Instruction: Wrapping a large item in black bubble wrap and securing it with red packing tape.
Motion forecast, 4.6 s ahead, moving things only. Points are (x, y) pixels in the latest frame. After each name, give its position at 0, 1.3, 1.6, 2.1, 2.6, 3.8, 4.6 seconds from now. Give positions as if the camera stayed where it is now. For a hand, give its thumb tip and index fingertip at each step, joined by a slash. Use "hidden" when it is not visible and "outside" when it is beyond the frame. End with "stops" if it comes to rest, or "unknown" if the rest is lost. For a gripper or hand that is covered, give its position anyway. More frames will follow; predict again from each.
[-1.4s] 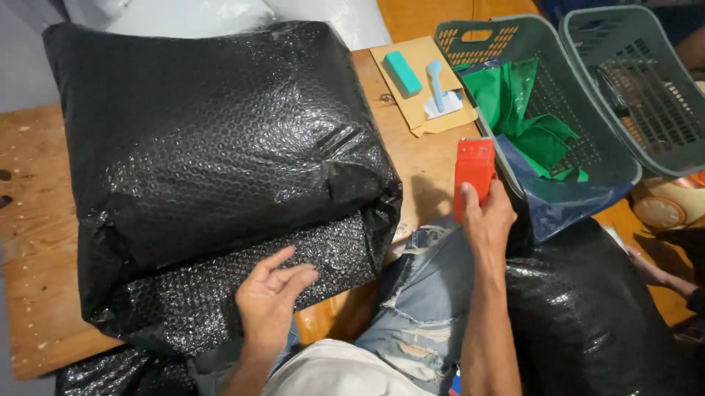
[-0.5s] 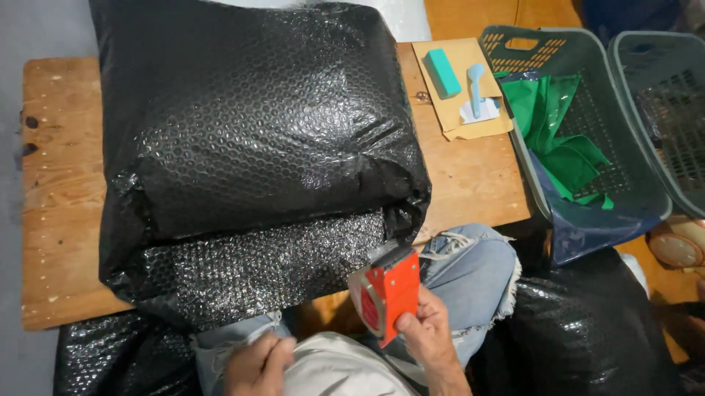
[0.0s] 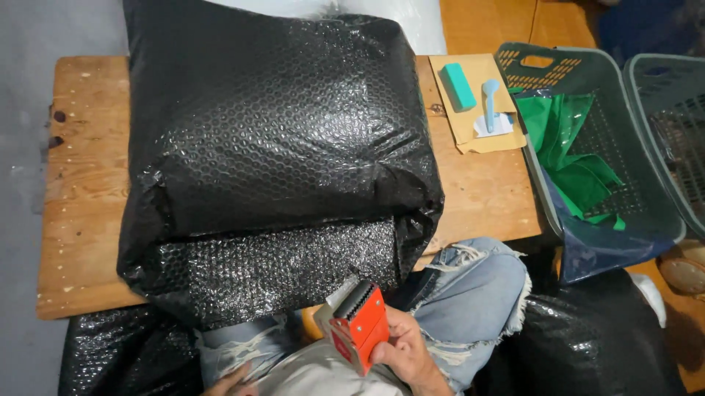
red packing tape dispenser: (356, 324) (349, 320) (337, 327) (332, 324) (338, 322) (377, 320) (386, 315)
left hand: (261, 385)/(265, 381) (282, 350)/(280, 308) (284, 291)/(294, 255) (289, 286)/(291, 262) (295, 293)/(297, 269) (314, 305)/(311, 273) (354, 305)/(347, 271)
right hand: (371, 353)/(355, 322) (364, 350)/(353, 318) (347, 359)/(337, 326) (340, 350)/(338, 337) (344, 349)/(340, 329) (383, 372)/(358, 342) (407, 328)/(402, 336)

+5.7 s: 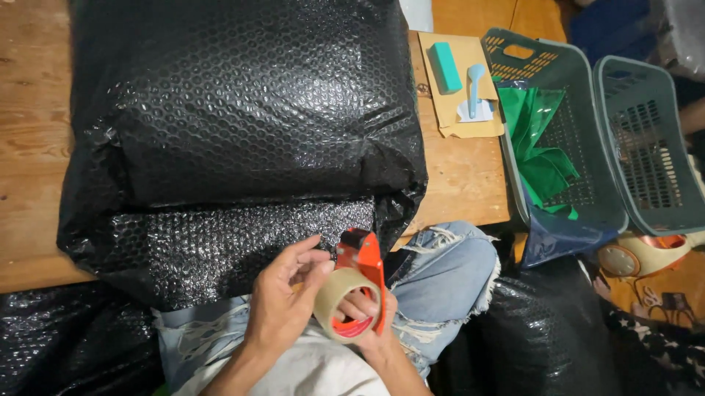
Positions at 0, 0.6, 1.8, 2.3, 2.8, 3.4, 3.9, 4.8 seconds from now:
red packing tape dispenser: (354, 288) (336, 297) (319, 314) (311, 318) (327, 306) (337, 317) (337, 318) (331, 298)
left hand: (326, 272)/(320, 241) (320, 301)/(311, 254) (291, 276)/(291, 261) (290, 276)/(279, 253) (311, 317)/(300, 295) (327, 359)/(313, 333) (326, 352)/(302, 352) (305, 314)/(324, 298)
right hand: (376, 270)/(361, 270) (352, 313)/(330, 298) (326, 340)/(321, 317) (321, 340)/(321, 328) (313, 338)/(329, 317) (323, 339)/(334, 323) (331, 345)/(338, 327) (311, 334)/(323, 304)

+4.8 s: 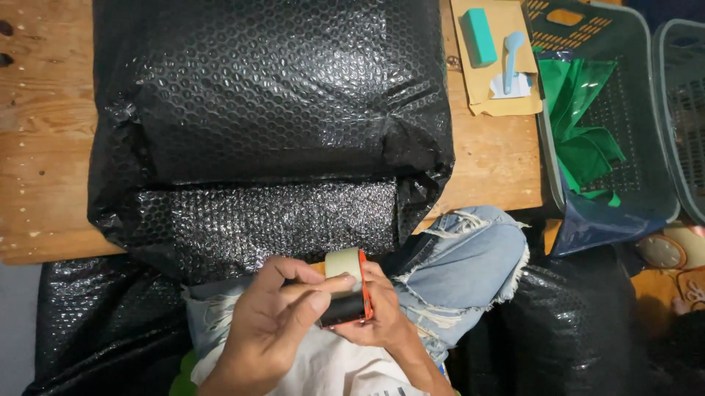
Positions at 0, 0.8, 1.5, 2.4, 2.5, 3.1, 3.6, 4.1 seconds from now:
red packing tape dispenser: (348, 286) (351, 289) (324, 297) (330, 298) (331, 297) (336, 299) (340, 291) (352, 292)
left hand: (320, 304)/(341, 287) (340, 325)/(340, 311) (296, 256)/(279, 249) (297, 252)/(284, 251) (298, 251)/(285, 251) (298, 255)/(280, 248) (297, 263)/(300, 255) (332, 291)/(336, 263)
right hand: (328, 321)/(340, 292) (333, 325)/(349, 301) (319, 335)/(336, 312) (327, 340)/(341, 317) (328, 339)/(342, 317) (335, 339)/(344, 310) (342, 333)/(347, 303) (349, 332)/(356, 306)

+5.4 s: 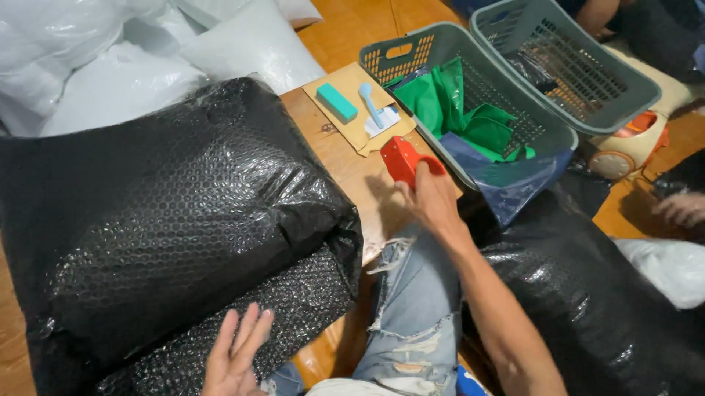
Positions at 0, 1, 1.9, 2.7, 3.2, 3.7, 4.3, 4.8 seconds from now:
red packing tape dispenser: (408, 164) (408, 170) (408, 170) (408, 170) (408, 170) (411, 169) (425, 212) (348, 342)
left hand: (276, 380)/(237, 320) (260, 384)/(295, 295) (342, 375)/(303, 304) unknown
right hand: (401, 186)/(418, 174) (344, 303)/(330, 289) (465, 233)/(481, 211) (453, 205)/(470, 200) (458, 201)/(481, 198) (405, 194)/(423, 174) (437, 229)/(421, 213) (365, 360)/(350, 343)

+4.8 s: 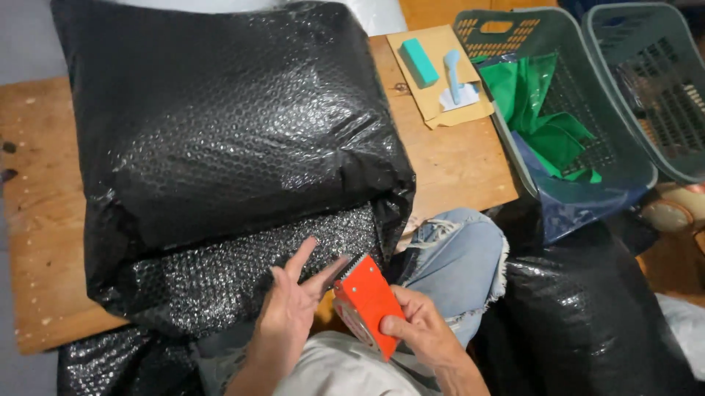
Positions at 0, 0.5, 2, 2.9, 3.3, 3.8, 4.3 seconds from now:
red packing tape dispenser: (366, 305) (345, 312) (337, 320) (332, 320) (331, 318) (335, 315) (340, 314)
left hand: (277, 271)/(317, 241) (305, 280)/(300, 255) (217, 280)/(281, 257) (247, 288)/(285, 259) (258, 288)/(280, 256) (279, 285)/(286, 255) (319, 303)/(321, 287)
right hand: (383, 327)/(368, 306) (354, 333)/(350, 322) (330, 364)/(332, 336) (332, 360)/(340, 334) (331, 362)/(338, 337) (338, 354)/(339, 319) (332, 353)/(341, 333)

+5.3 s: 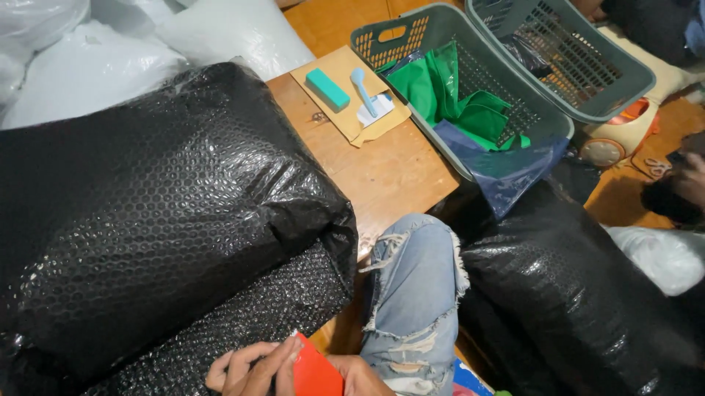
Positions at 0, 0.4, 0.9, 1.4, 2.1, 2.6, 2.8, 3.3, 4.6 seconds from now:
red packing tape dispenser: (315, 371) (372, 282) (389, 159) (393, 170) stops
left hand: (294, 354)/(293, 344) (303, 384)/(278, 343) (234, 387)/(273, 316) (220, 386)/(284, 302) outside/(316, 318) (296, 380)/(238, 309) (295, 389)/(247, 324) (236, 349)/(242, 331) (232, 320)/(200, 302)
right hand: (320, 393)/(305, 381) (361, 322)/(365, 300) (380, 177)/(393, 163) (342, 268)/(330, 260) (327, 328)/(329, 316) (393, 308)/(400, 289) (470, 235)/(492, 222) (456, 209)/(462, 212) (293, 296)/(290, 286)

